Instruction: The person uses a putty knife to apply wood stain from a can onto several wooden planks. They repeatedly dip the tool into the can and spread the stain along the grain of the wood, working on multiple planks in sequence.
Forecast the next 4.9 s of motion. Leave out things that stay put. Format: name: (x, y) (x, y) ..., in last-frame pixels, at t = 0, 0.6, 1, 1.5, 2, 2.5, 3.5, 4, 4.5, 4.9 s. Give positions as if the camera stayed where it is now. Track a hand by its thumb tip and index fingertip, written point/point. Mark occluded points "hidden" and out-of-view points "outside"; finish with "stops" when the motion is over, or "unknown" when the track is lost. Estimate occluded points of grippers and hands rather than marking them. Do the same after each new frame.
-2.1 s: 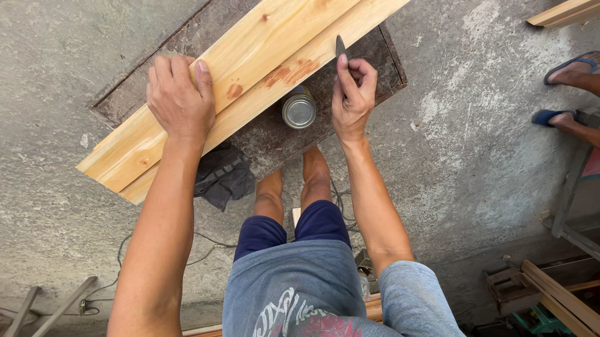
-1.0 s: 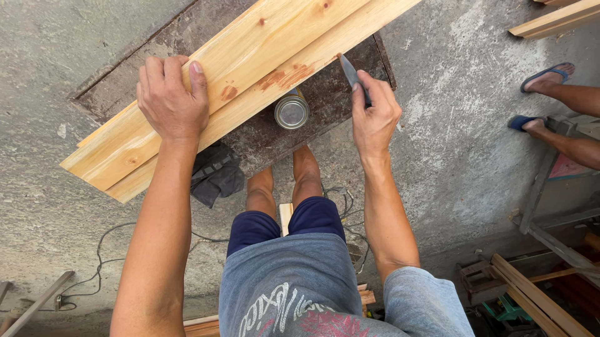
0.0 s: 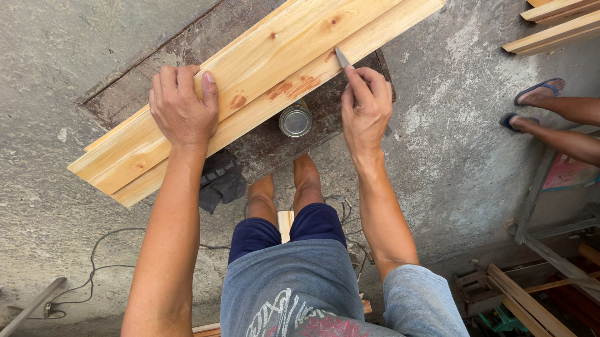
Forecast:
small metal putty knife with dark handle: (351, 71) (341, 74) (367, 62) (394, 43) (368, 55) (361, 70) (390, 149) (361, 141) (341, 128) (351, 140)
round silver can lid: (295, 122) (295, 122) (295, 122) (295, 122) (295, 122) (295, 122) (309, 130) (304, 135) (314, 142) (309, 140)
left hand: (210, 75)/(197, 74) (209, 75)/(197, 75) (207, 77)/(198, 72) (210, 77)/(199, 74) (210, 76)/(199, 75) (207, 79)/(199, 75) (323, 153)/(324, 121) (322, 139)/(294, 116) (331, 148)/(304, 125) (328, 144)/(299, 120)
right hand: (348, 88)/(347, 71) (342, 87)/(341, 70) (374, 72)/(371, 56) (393, 60)/(396, 38) (372, 71)/(373, 52) (368, 84)/(367, 68) (388, 153)/(390, 138) (369, 151)/(368, 138) (344, 136)/(340, 128) (357, 149)/(356, 134)

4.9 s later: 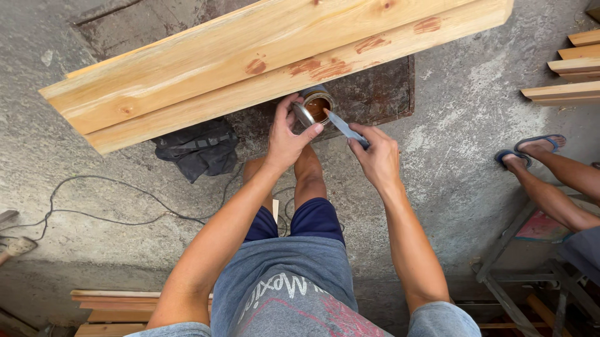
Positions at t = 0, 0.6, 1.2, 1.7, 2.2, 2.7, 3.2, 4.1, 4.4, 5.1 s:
small metal putty knife with dark handle: (347, 129) (402, 124) (322, 94) (332, 85) (331, 79) (313, 81) (299, 81) (332, 74) (296, 89) (302, 84)
round silver can lid: (302, 116) (314, 110) (326, 91) stops
left hand: (321, 127)/(297, 94) (335, 137)/(333, 98) (235, 60)/(232, 26) (247, 45)/(244, 8) (245, 43)/(242, 7) (243, 43)/(239, 6) (242, 40)/(237, 2) (243, 40)/(239, 2) (241, 40)/(236, 2) (238, 39)/(232, 2)
right hand: (350, 140)/(353, 124) (402, 134)/(410, 123) (325, 114)/(329, 98) (328, 108)/(332, 90) (329, 100)/(333, 82) (308, 106)/(311, 86) (302, 102)/(304, 83) (329, 93)/(333, 76) (301, 111)/(303, 94) (299, 105)/(301, 86)

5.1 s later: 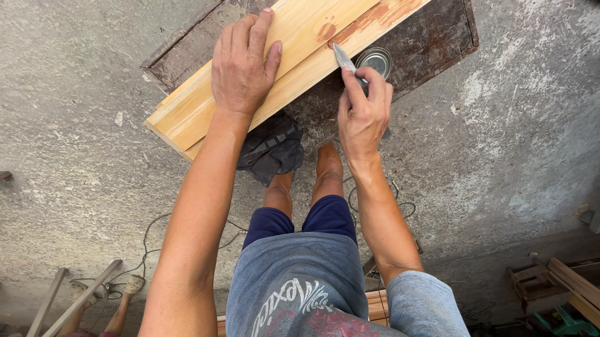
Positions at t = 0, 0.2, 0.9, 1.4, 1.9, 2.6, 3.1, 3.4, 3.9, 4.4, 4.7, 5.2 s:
small metal putty knife with dark handle: (348, 66) (336, 71) (317, 79) (324, 72) (350, 54) (355, 47) (372, 40) (286, 109) (441, 53) outside outside (481, 8)
left hand: (278, 44)/(266, 10) (277, 45)/(265, 9) (275, 45)/(264, 9) (273, 46)/(261, 8) (272, 47)/(262, 9) (272, 43)/(263, 4) (269, 43)/(258, 5) (270, 42)/(258, 6) (242, 45)/(229, 14) outside outside outside
right hand: (349, 88)/(347, 68) (342, 95)/(339, 73) (319, 102)/(317, 81) (326, 94)/(326, 73) (350, 79)/(353, 58) (357, 71)/(359, 50) (370, 65)/(371, 44) (302, 128)/(295, 110) (437, 64)/(448, 50) (453, 1)/outside (440, 19)/outside (484, 20)/(494, 3)

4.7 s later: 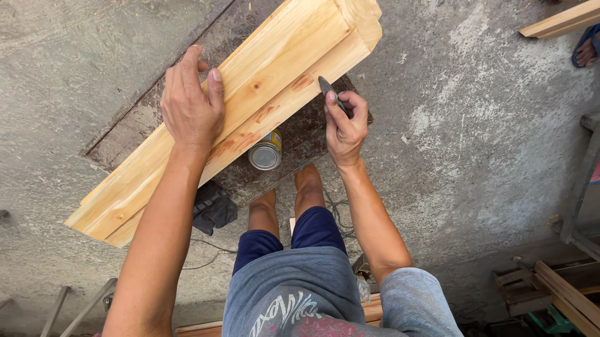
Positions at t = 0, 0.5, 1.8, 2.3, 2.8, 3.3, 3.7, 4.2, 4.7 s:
small metal putty knife with dark handle: (331, 95) (347, 107) (317, 102) (317, 99) (292, 116) (310, 101) (334, 97) (346, 136) (310, 168)
left hand: (215, 70)/(197, 47) (217, 70)/(199, 47) (213, 63)/(195, 39) (213, 62)/(195, 38) (214, 60)/(193, 36) (214, 58)/(192, 35) (231, 67)/(204, 40) (299, 181)/(299, 153) (269, 160)/(270, 129)
right hand: (328, 106)/(328, 94) (353, 115)/(355, 104) (322, 122)/(321, 106) (318, 121)/(315, 103) (300, 131)/(295, 115) (311, 117)/(305, 103) (339, 115)/(338, 97) (342, 136)/(349, 122) (318, 180)/(320, 167)

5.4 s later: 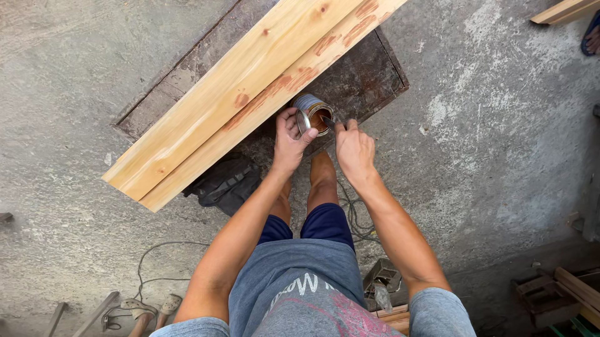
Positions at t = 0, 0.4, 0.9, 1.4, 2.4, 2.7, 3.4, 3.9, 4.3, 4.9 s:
small metal putty knife with dark handle: (332, 123) (352, 140) (398, 67) (397, 38) (394, 23) (392, 26) (412, 26) (413, 23) (399, 28) (397, 26)
left hand: (314, 132)/(296, 111) (312, 129)/(289, 107) (321, 146)/(320, 110) (277, 43)/(277, 13) (275, 49)/(270, 19) stops
right hand: (343, 133)/(343, 127) (358, 152)/(360, 137) (392, 87)/(405, 72) (389, 59)/(401, 39) (378, 49)/(393, 28) (373, 55)/(387, 33) (404, 56)/(411, 34) (409, 52)/(414, 31) (386, 57)/(398, 36) (384, 52)/(396, 30)

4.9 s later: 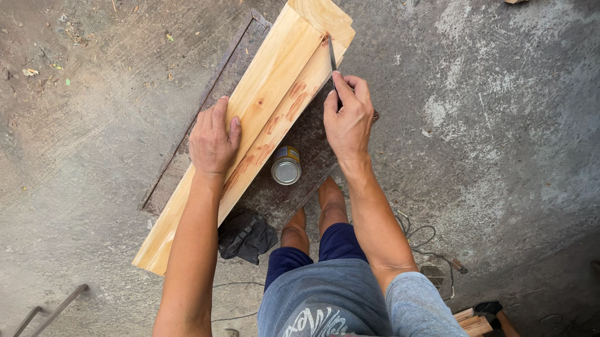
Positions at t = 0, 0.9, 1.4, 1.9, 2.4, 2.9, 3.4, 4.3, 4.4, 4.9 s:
small metal putty knife with dark handle: (334, 69) (323, 74) (316, 84) (325, 70) (318, 65) (324, 63) (335, 85) (339, 72) (349, 73) (375, 81)
right hand: (330, 94)/(335, 73) (318, 101)/(325, 79) (304, 105)/(317, 84) (307, 96)/(323, 78) (302, 90)/(319, 71) (311, 86)/(325, 67) (332, 112)/(336, 93) (353, 87)/(348, 71) (362, 84)/(356, 69) (383, 97)/(383, 80)

